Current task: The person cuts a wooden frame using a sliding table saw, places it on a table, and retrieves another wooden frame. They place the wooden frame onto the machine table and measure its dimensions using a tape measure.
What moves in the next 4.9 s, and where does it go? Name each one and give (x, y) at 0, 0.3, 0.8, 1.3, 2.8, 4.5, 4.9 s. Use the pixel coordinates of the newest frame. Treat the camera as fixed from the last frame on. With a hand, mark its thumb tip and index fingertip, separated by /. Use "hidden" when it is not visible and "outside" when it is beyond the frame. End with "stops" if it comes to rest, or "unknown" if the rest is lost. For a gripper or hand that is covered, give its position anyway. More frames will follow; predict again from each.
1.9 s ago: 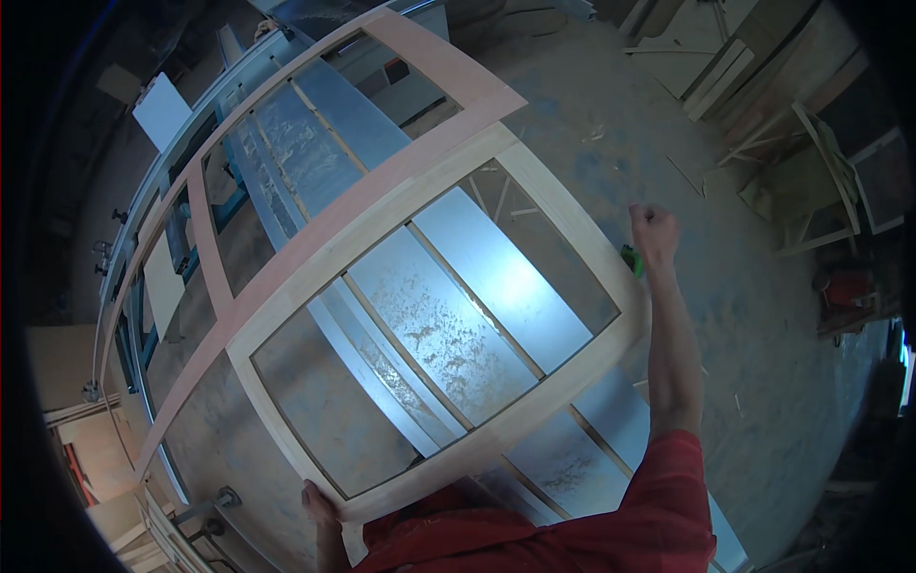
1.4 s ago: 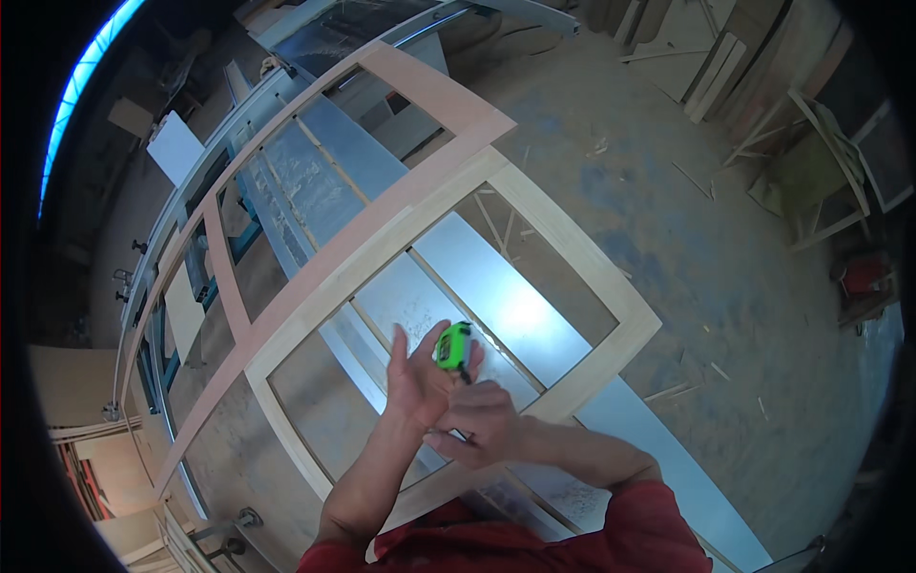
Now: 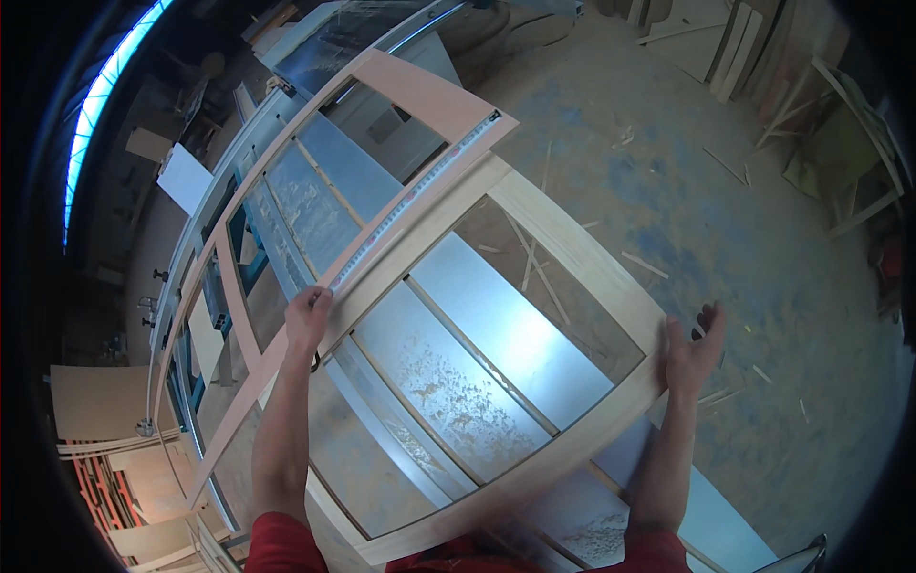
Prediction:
green tape measure: (318, 312) (341, 282) stops
left hand: (328, 294)/(327, 295) (352, 261)/(349, 263) (350, 265)/(345, 268) stops
right hand: (676, 320)/(711, 303) (677, 338)/(689, 329) (672, 342)/(667, 334) unknown

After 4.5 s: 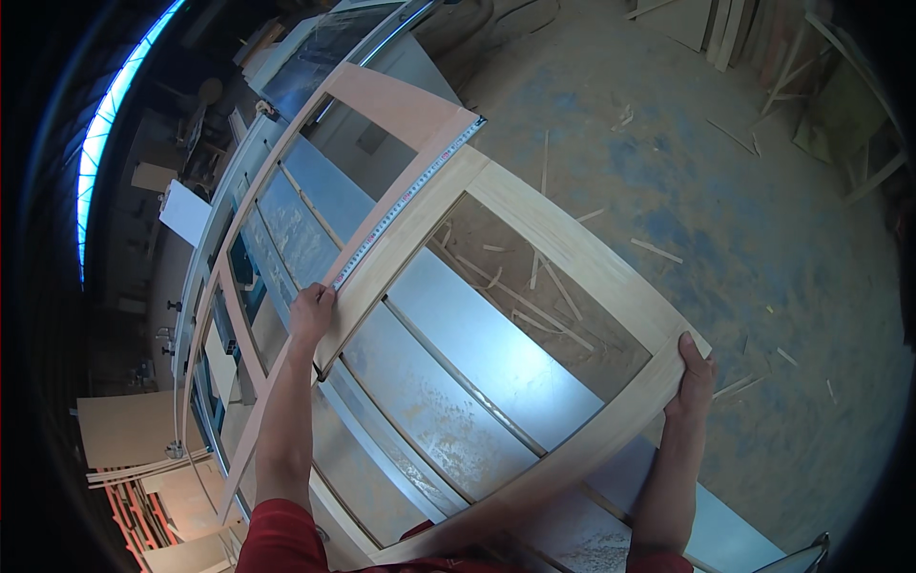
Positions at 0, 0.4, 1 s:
right hand: (686, 336)/(678, 326) (687, 336)/(679, 326) (670, 395)/(714, 374)

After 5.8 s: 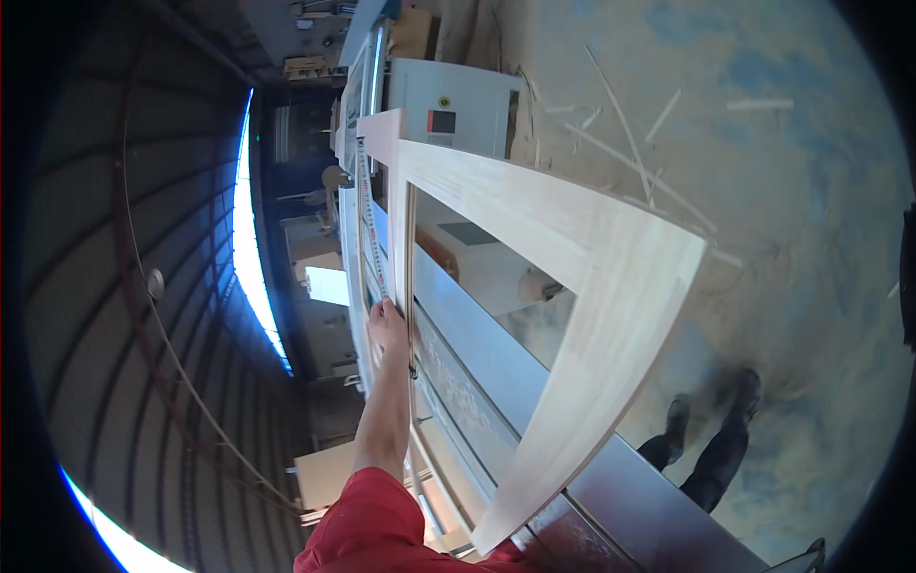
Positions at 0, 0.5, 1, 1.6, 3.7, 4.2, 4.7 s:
pale rectangular wooden frame: (479, 322) (479, 322) (479, 322) (479, 322) (479, 322) (467, 356) (464, 346)
green tape measure: (389, 318) (395, 298) (397, 290) (398, 295) (419, 359) (486, 501) (486, 500)
left hand: (384, 299)/(387, 304) (393, 281)/(396, 282) (395, 273)/(399, 275) (395, 275)/(399, 276) (411, 336)/(415, 331) (528, 521)/(497, 463) (527, 522)/(496, 460)

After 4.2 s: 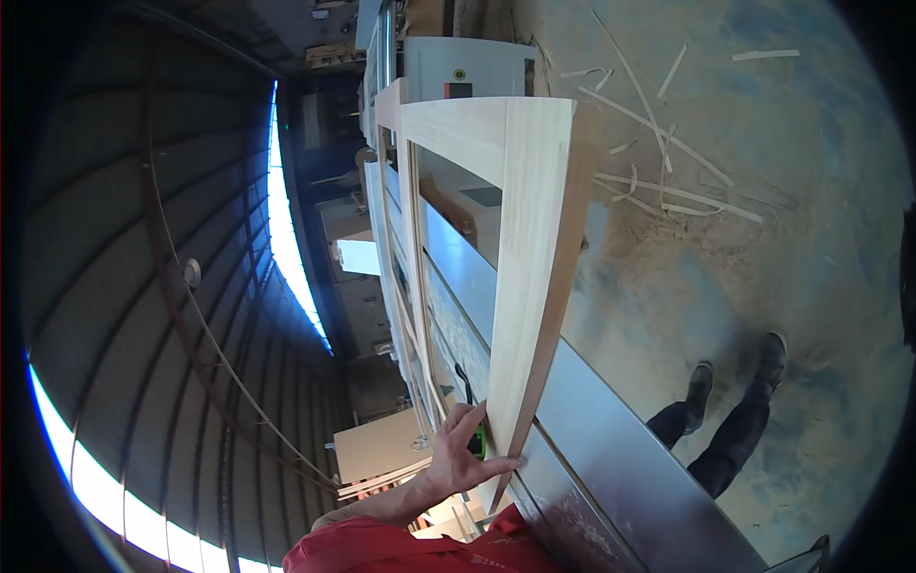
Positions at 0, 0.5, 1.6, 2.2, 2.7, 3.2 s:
pale rectangular wooden frame: (458, 286) (455, 277) (464, 271) (460, 286) (463, 297) (490, 314)
green tape measure: (478, 440) (478, 440) (484, 441) (497, 438) (503, 435) (513, 406)
left hand: (520, 467)/(492, 401) (519, 468)/(492, 398) (526, 469)/(497, 405) (536, 461)/(504, 394) (538, 457)/(509, 393) (553, 439)/(521, 379)

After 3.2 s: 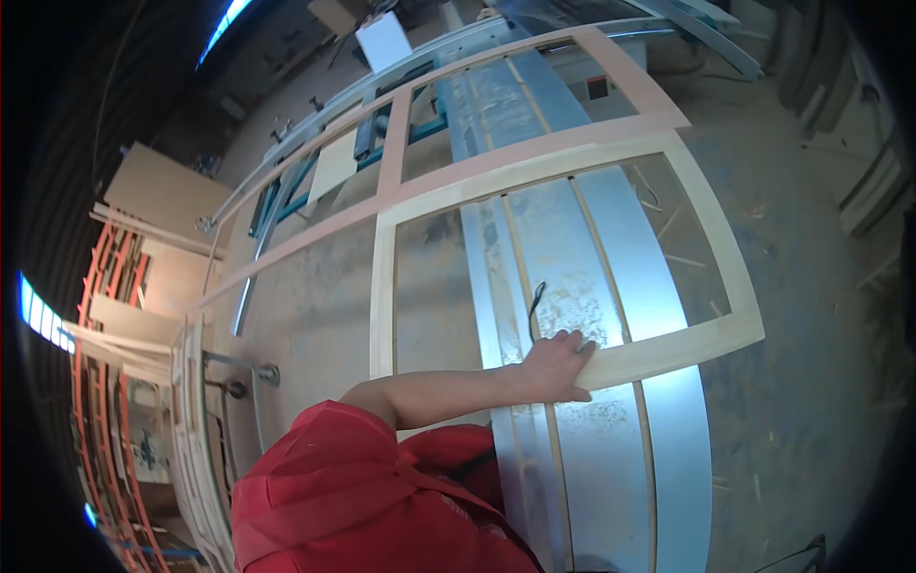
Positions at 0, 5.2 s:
green tape measure: (555, 351) (364, 388)
left hand: (585, 394)/(590, 343) (377, 379)/(383, 382)
right hand: (621, 570)/outside (594, 565)/outside

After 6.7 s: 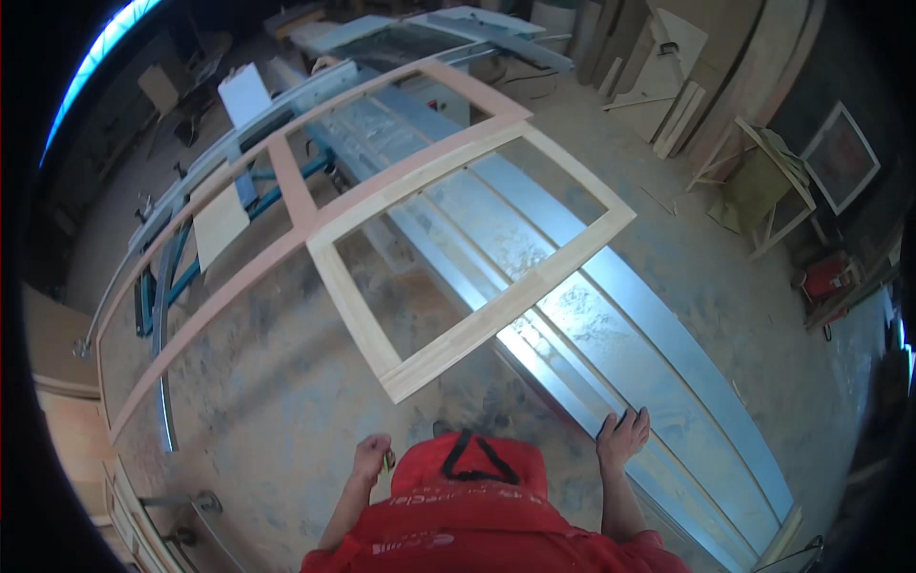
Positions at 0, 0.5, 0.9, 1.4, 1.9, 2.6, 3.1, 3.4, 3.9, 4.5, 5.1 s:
green tape measure: (388, 458) (405, 430) (412, 424) (417, 421) (415, 420) (400, 434) stops
left hand: (388, 438)/(392, 442) (401, 400)/(408, 402) (410, 396)/(413, 401) (410, 394)/(414, 399) (403, 397)/(410, 407) (381, 404)/(393, 414) (373, 407)/(391, 415) stops
right hand: (615, 421)/(633, 414) (627, 396)/(646, 393) (635, 297)/(654, 295) (627, 233)/(631, 238) (622, 225)/(643, 219) (606, 215)/(626, 209) (610, 239)/(607, 241) stops

